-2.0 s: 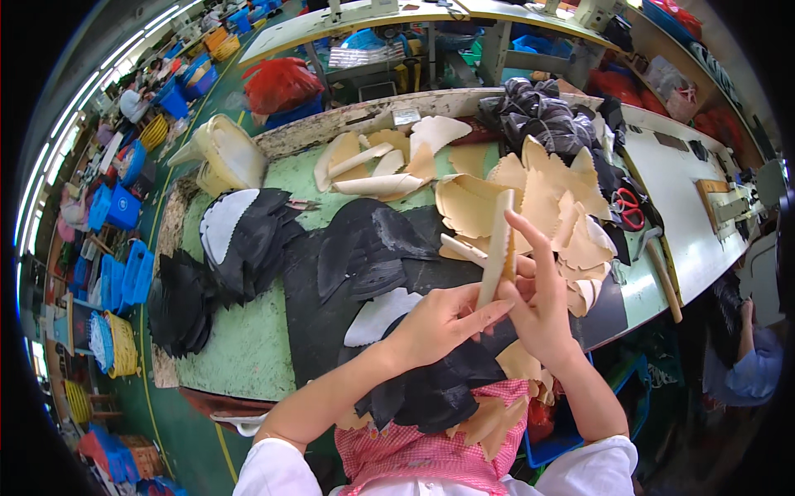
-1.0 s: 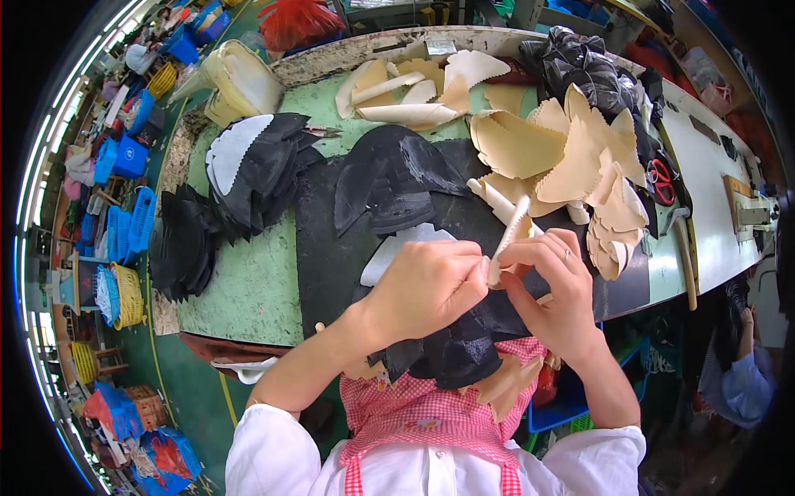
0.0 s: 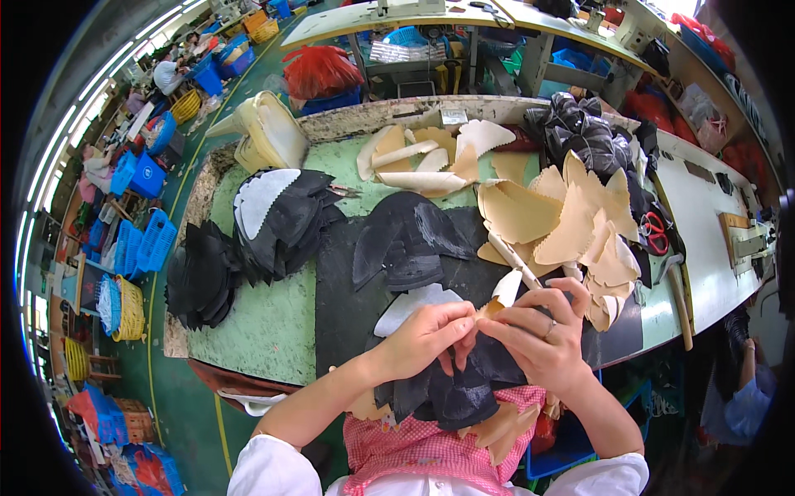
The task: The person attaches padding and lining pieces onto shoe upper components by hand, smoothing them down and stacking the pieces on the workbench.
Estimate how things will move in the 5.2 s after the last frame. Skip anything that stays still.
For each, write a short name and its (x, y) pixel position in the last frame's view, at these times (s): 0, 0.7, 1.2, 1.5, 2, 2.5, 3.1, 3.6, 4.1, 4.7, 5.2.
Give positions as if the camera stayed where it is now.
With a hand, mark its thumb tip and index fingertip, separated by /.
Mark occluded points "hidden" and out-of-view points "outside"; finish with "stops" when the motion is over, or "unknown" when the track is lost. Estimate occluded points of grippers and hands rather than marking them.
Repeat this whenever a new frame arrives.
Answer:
white serrated lining piece: (504, 293) (474, 295) (506, 341) (490, 383) (479, 367) (480, 330) (466, 329) (476, 366) (455, 398) (450, 349) (450, 335)
tan backing paper: (489, 310) (518, 342) (543, 340) (591, 394) hidden hidden hidden hidden hidden hidden hidden
small tan paper scrap: hidden hidden hidden hidden hidden (510, 340) (587, 341) (571, 329) (553, 316) (553, 316) hidden
left hand: (470, 319)/(469, 341) (497, 345)/(474, 353) (462, 369)/(494, 351) (435, 401)/(479, 382) (426, 379)/(472, 354) (427, 370)/(469, 322) (424, 374)/(457, 324) (431, 396)/(471, 357) (401, 394)/(470, 382) (429, 347)/(410, 360) (431, 334)/(417, 352)
right hand: (504, 338)/(489, 321) (503, 347)/(503, 339) (583, 311)/(571, 311) (599, 341)/(597, 345) (504, 392)/(499, 380) (500, 374)/(509, 363) (592, 337)/(583, 338) (513, 368)/(513, 332) (494, 397)/(511, 383) (476, 338)/(491, 331) (474, 321)/(488, 317)

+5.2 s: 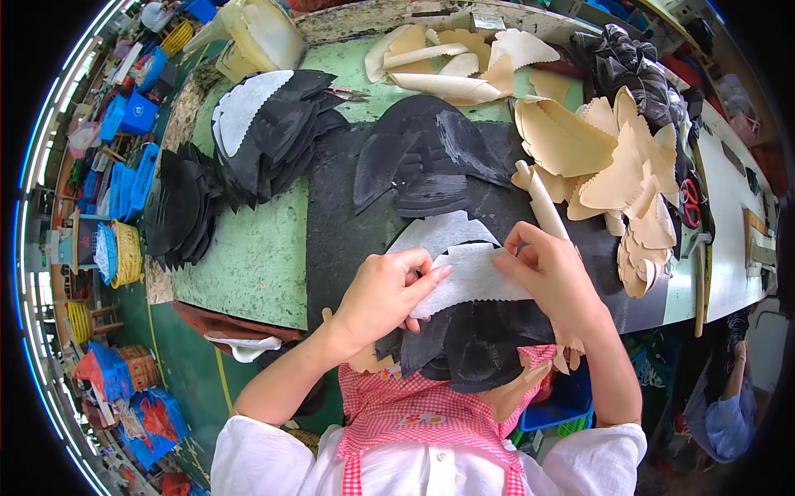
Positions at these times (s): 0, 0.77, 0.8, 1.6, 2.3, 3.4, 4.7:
white serrated lining piece: (470, 275) (490, 274) (490, 273) (459, 274) (475, 284) hidden hidden
white serrated lining piece: (544, 206) (544, 206) (544, 206) (544, 206) (571, 200) (562, 263) (526, 300)
black shoe upper piece: (427, 151) (427, 151) (427, 151) (427, 151) (397, 154) (460, 325) (460, 325)
left hand: (447, 273)/(428, 292) (481, 344)/(493, 273) (480, 342)/(494, 273) (413, 306)/(441, 294) (402, 188)/(429, 157) (517, 304)/(509, 281) (524, 257)/(523, 285)
right hand: (500, 262)/(515, 258) (523, 292)/(535, 282) (527, 294)/(541, 284) (498, 305)/(479, 283) (571, 220)/(567, 213) (564, 267)/(557, 242) (538, 281)/(543, 268)

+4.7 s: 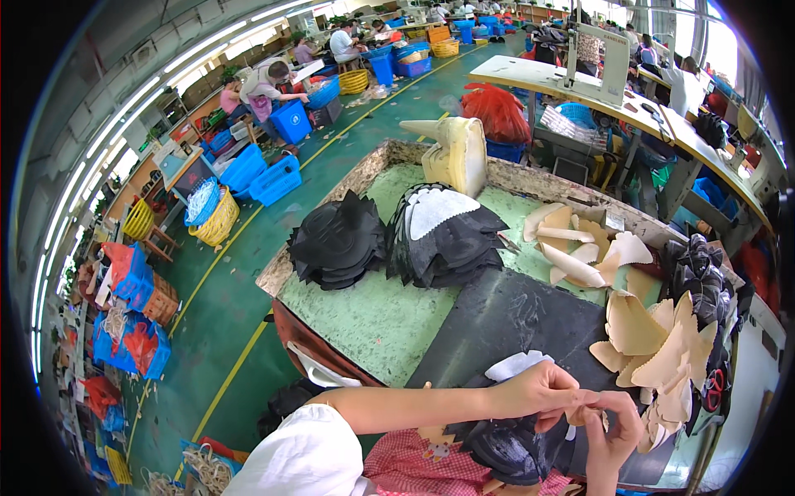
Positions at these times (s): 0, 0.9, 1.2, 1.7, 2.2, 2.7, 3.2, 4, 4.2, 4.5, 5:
white serrated lining piece: (574, 419) (586, 383) (563, 412) (547, 427) (536, 435) (546, 421) (542, 394) (547, 405) (544, 403) (548, 397) (548, 397)
tan backing paper: (594, 415) (593, 389) (586, 416) (615, 467) hidden hidden hidden hidden hidden hidden hidden
left hand: (583, 392)/(572, 414) (587, 426)/(554, 422) (530, 416)/(563, 413) (495, 428)/(541, 425) (496, 427)/(539, 445) (523, 408)/(511, 405) (526, 375)/(510, 363) (518, 457)/(565, 425) (520, 455)/(564, 421) (491, 406)/(518, 393) (489, 402)/(514, 399)
right hand: (583, 413)/(591, 402) (581, 432)/(588, 421) (622, 408)/(608, 409) (609, 459)/(627, 428) (546, 459)/(568, 452) (557, 431)/(568, 434) (555, 401)/(569, 403) (559, 452)/(575, 432) (568, 454)/(576, 440) (549, 454)/(558, 437) (551, 459)/(558, 439)

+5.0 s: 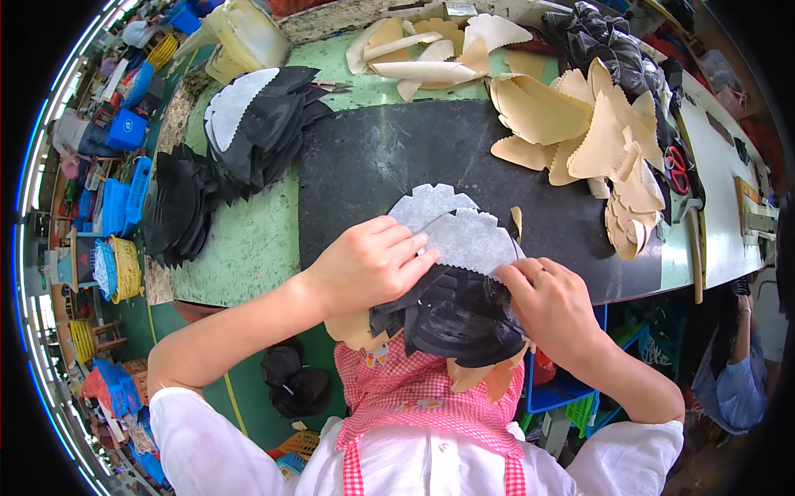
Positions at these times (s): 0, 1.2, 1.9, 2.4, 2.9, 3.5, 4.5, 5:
white serrated lining piece: (467, 241) (467, 241) (467, 241) (467, 241) (457, 243) (288, 176) (235, 111) (252, 121)
black shoe upper piece: (457, 301) (489, 330) (486, 336) (480, 324) (450, 298) (324, 251) (276, 126) (286, 148)
stack of black uppers with white linings: (450, 298) (450, 298) (450, 298) (450, 298) (444, 284) (321, 236) (268, 122) (278, 141)
stack of plain black uppers: (179, 206) (179, 206) (179, 206) (179, 206) (179, 206) (179, 206) (179, 206) (203, 204)
left hand: (404, 272)/(431, 254) (496, 292)/(508, 279) (491, 292)/(498, 284) (497, 285)/(506, 270) (411, 249)/(406, 201) (295, 210)/(264, 143) (241, 149)/(220, 123) (164, 245)/(181, 238)
right hand: (519, 304)/(513, 279) (534, 307)/(542, 297) (524, 302)/(533, 297) (526, 297)/(532, 292) (495, 269)/(511, 243) (350, 189)/(359, 145) (269, 97)/(298, 90) (273, 110)/(293, 74)

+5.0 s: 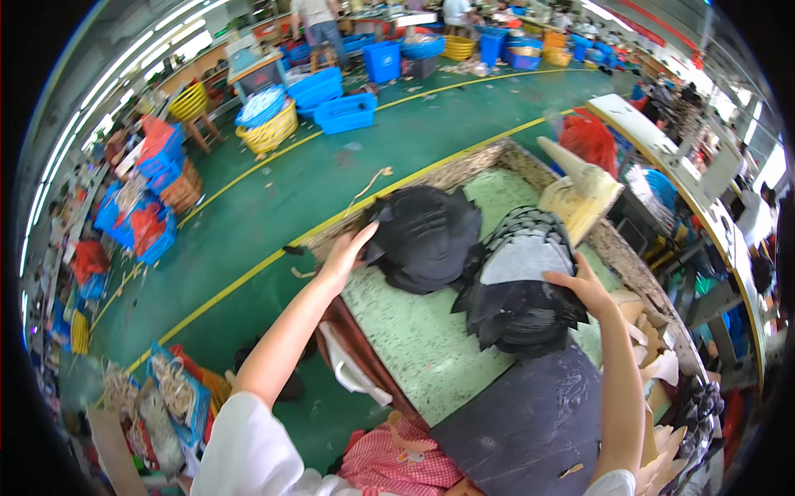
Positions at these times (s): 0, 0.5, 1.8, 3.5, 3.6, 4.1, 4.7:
white serrated lining piece: (527, 259) (524, 265) (492, 188) stops
black shoe upper piece: (522, 304) (512, 306) (461, 205) stops
stack of black uppers with white linings: (522, 291) (519, 293) (461, 203) stops
stack of black uppers with white linings: (524, 283) (522, 283) (457, 217) stops
stack of plain black uppers: (422, 238) (436, 227) (507, 293) (611, 333) stops
pile of curled cream lining pieces: (648, 341) (648, 341) (636, 348) (660, 414) stops
white serrated lining piece: hidden hidden hidden (584, 447) (578, 434) (569, 388) (568, 427)
left hand: (373, 225)/(379, 230) (411, 214)/(407, 204) (450, 269)/(476, 270) (599, 363)/(611, 343) (597, 364)/(609, 345) (603, 344)/(608, 333) (604, 336)/(603, 329)
right hand: (546, 275)/(565, 252) (546, 287)/(575, 258) (602, 332)/(611, 307) (609, 447)/(610, 442) (601, 432)/(603, 429) (590, 385)/(595, 379) (593, 417)/(597, 411)

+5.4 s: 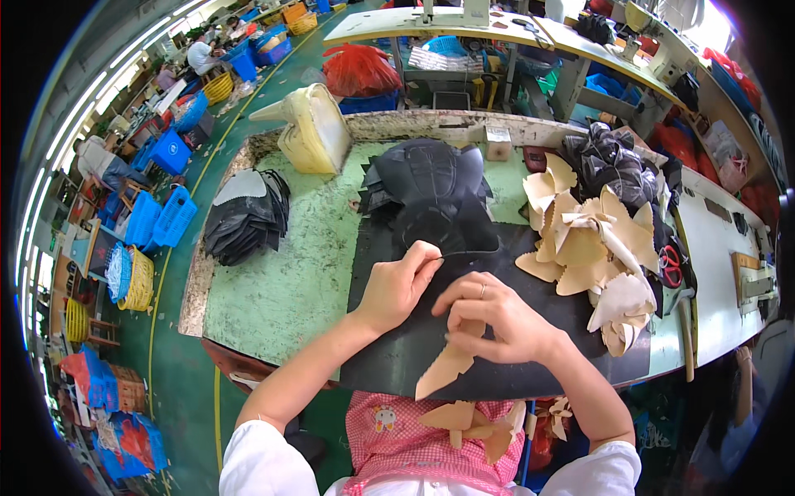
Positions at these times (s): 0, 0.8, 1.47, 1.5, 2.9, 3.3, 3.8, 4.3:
white serrated lining piece: (450, 360) (505, 345) (474, 332) (473, 331) (453, 344) (446, 347) (446, 347) hidden
black shoe upper piece: (447, 229) (462, 362) (462, 362) (462, 362) (462, 362) (462, 362) hidden hidden
black shoe upper piece: (441, 213) (462, 268) (462, 268) (462, 268) (462, 268) (456, 270) (465, 363) (465, 368)
rolled cream lining piece: hidden hidden hidden hidden hidden (587, 221) (580, 223) (531, 263)
tan backing paper: hidden hidden (469, 348) (468, 348) (542, 396) (542, 396) (542, 396) hidden
left hand: (438, 260)/(432, 254) (463, 341)/(450, 363) (478, 377)/(473, 386) (477, 379)/(473, 387) (421, 351)/(412, 361) (414, 265)/(399, 246) (419, 339)/(416, 307) (473, 324)/(489, 309)
right hand: (458, 335)/(460, 325) (517, 323)/(521, 318) (497, 378)/(493, 368) (498, 381)/(494, 370) (488, 346)/(502, 344) (595, 250)/(601, 242) (582, 221)/(584, 208) (546, 254)/(544, 234)

